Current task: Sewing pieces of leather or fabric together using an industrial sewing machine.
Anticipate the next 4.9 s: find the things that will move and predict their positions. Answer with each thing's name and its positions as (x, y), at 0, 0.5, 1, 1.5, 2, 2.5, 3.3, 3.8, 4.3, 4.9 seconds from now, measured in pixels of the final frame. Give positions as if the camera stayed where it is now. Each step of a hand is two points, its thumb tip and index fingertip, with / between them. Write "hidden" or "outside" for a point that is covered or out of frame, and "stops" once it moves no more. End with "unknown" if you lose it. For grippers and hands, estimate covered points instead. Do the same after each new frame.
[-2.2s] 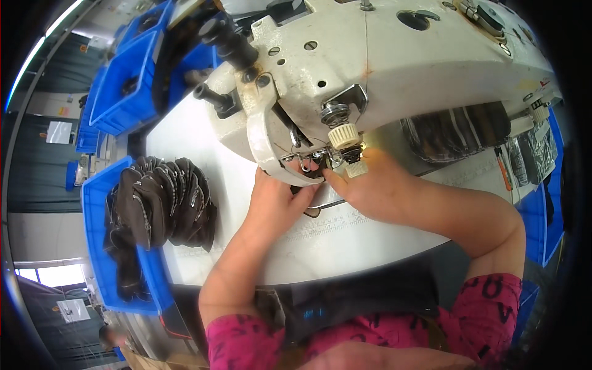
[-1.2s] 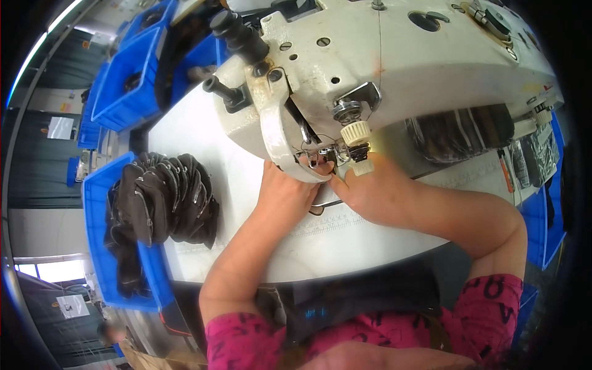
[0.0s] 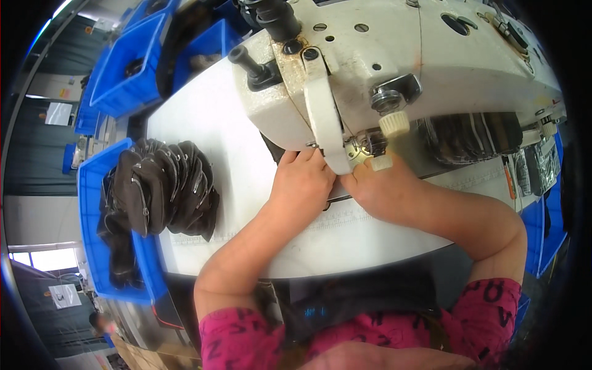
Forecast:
dark brown zippered pouch: (289, 157) (298, 155) (280, 156) (278, 158) (278, 154) (277, 154) (281, 164) (293, 155) (305, 166) (307, 175)
left hand: (325, 172)/(336, 151) (318, 170)/(333, 155) (319, 173)/(334, 158) (328, 172)/(339, 154) (323, 174)/(329, 161) (312, 170)/(331, 158) (329, 174)/(332, 159) (320, 172)/(337, 147) (307, 186)/(325, 163) (313, 188)/(319, 160)
right hand: (361, 186)/(347, 167) (358, 186)/(338, 162) (362, 186)/(347, 169) (364, 186)/(346, 168) (362, 184)/(344, 169) (361, 186)/(337, 163) (368, 178)/(345, 158) (344, 192)/(338, 185) (352, 195)/(349, 188) (348, 198)/(348, 194)

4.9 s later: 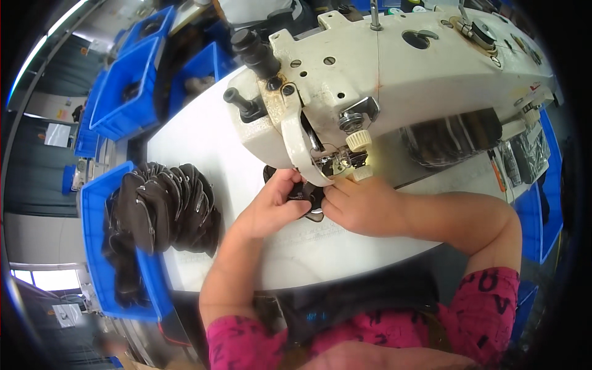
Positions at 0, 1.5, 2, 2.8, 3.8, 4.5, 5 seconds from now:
dark brown zippered pouch: (300, 190) (285, 187) (282, 190) (285, 185) (280, 180) (275, 179) (273, 176)
left hand: (307, 201)/(310, 175) (322, 200)/(329, 188) (327, 207)/(336, 189) (327, 207)/(336, 186) (324, 197)/(331, 181) (324, 186)/(329, 171) (316, 184)/(314, 176)
right hand: (340, 208)/(340, 205) (350, 221)/(346, 208) (356, 223)/(349, 205) (360, 224)/(351, 205) (355, 212)/(351, 204) (354, 199)/(338, 180) (357, 184)/(338, 167)

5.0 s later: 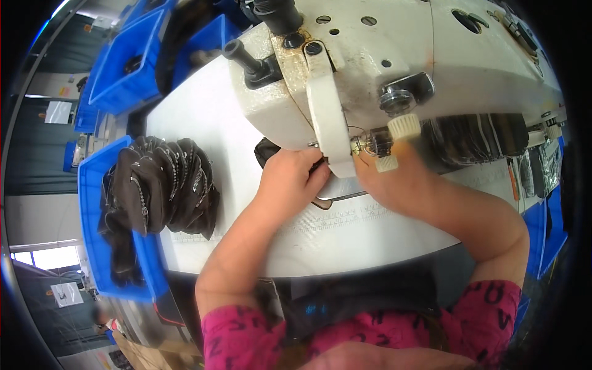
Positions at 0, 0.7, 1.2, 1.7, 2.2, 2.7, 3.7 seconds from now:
dark brown zippered pouch: (279, 155) (277, 155) (280, 158) (279, 158) (281, 166) (279, 164) (298, 177)
left hand: (325, 168)/(324, 159) (325, 164)/(330, 148) (329, 170)/(338, 158) (326, 171)/(337, 159) (333, 167)/(339, 152) (325, 175)/(333, 161) (330, 166)/(336, 154)
right hand: (370, 171)/(350, 151) (365, 180)/(346, 162) (365, 188)/(364, 184) (364, 190)/(352, 171) (367, 185)/(348, 160) (364, 182)/(343, 160) (362, 181)/(345, 163)

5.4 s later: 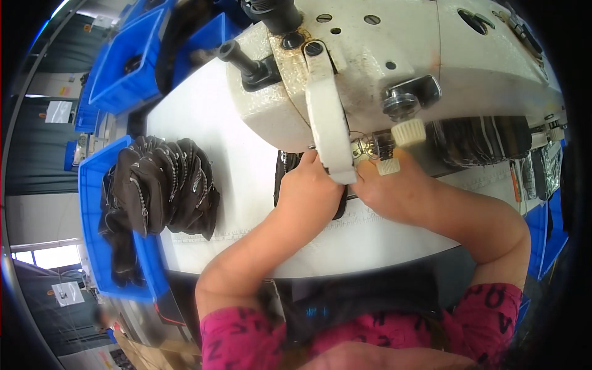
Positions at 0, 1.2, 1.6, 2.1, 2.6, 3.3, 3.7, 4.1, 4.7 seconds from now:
dark brown zippered pouch: (305, 180) (311, 178) (325, 194) (327, 197) (329, 198) (323, 186) (324, 186) (322, 184) (321, 180)
left hand: (335, 172)/(339, 158) (317, 199)/(326, 186) (336, 181)/(344, 156) (331, 172)/(338, 154) (336, 178)/(342, 156) (336, 174)/(339, 154) (334, 178)/(339, 161) (337, 179)/(345, 159) (331, 166)/(332, 158)
right hand: (371, 185)/(361, 176) (365, 188)/(365, 184) (361, 202)/(363, 196) (361, 202)/(363, 197) (363, 206)/(364, 201) (366, 197)/(365, 191) (365, 197)/(360, 186) (364, 195)/(361, 186) (368, 195)/(371, 195)

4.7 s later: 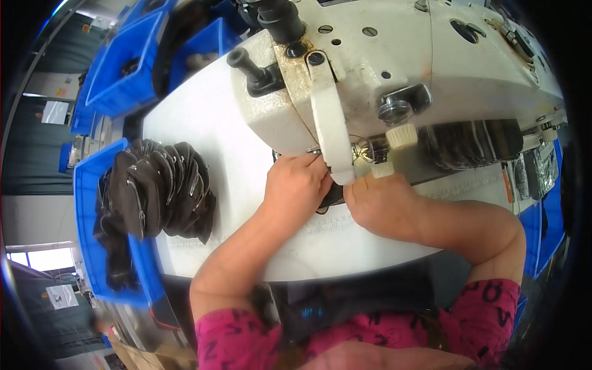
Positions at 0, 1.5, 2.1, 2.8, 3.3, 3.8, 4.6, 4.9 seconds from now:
dark brown zippered pouch: (316, 185) (298, 175) (278, 242) (293, 295) (306, 308) (304, 308) (305, 274) (294, 278)
left hand: (326, 172)/(327, 164) (305, 176)/(309, 157) (281, 240)/(282, 229) (286, 311)/(294, 319) (298, 310)/(297, 299) (282, 303)/(285, 304) (274, 303)/(267, 290) (274, 303)/(264, 287)
right hand: (363, 200)/(366, 199) (373, 191)/(353, 174) (489, 173)/(489, 154) (335, 304)/(332, 282) (321, 313)/(322, 308) (325, 298)/(318, 295) (333, 274)/(324, 267) (342, 262)/(332, 253)

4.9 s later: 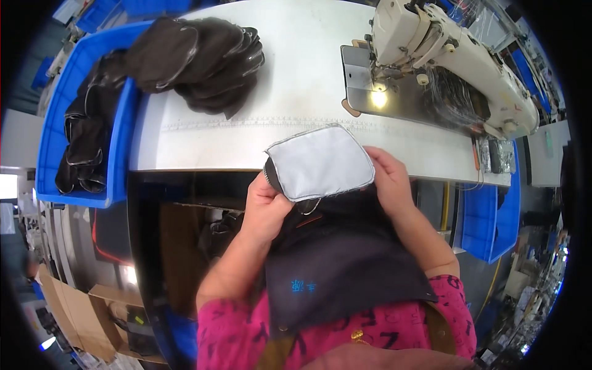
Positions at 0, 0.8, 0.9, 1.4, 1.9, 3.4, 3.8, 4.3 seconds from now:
dark brown zippered pouch: (320, 166) (317, 204) (318, 206) (317, 219) (328, 213) (274, 197) (205, 241) hidden
left hand: (295, 191)/(296, 163) (308, 186)/(305, 185) (304, 182)/(300, 181) (318, 191)/(315, 195) (327, 175)/(327, 184) (256, 184)/(257, 190) (208, 221)/(203, 218) (180, 67)/(167, 55)
right hand: (363, 162)/(352, 156) (336, 206)/(332, 204) (336, 210)/(332, 206) (342, 214)/(338, 214) (343, 220)/(343, 218) (360, 197)/(351, 199) (366, 188)/(358, 190) (459, 119)/(456, 113)

